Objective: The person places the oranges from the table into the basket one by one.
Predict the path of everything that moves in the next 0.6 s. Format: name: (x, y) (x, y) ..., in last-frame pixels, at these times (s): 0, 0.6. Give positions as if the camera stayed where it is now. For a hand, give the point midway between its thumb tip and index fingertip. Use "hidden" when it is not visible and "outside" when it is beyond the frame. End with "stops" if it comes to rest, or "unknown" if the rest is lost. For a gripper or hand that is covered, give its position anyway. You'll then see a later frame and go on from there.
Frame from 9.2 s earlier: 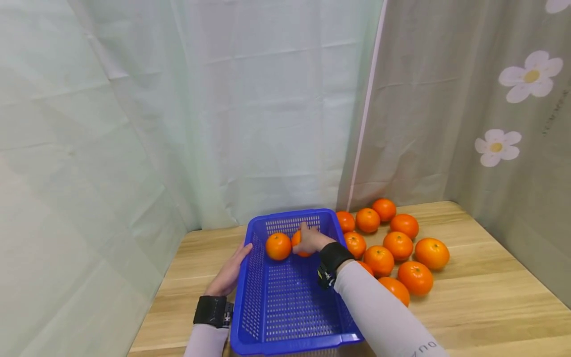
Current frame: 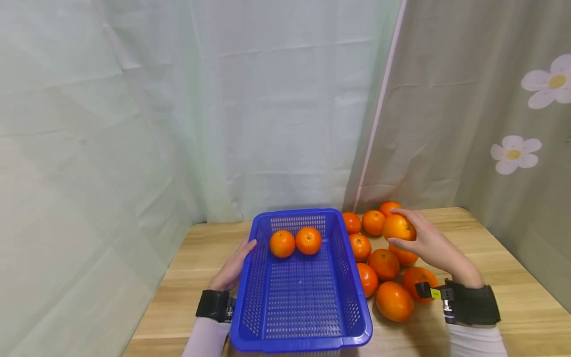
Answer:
orange: (400, 230) (387, 227)
right hand: (380, 226) (368, 224)

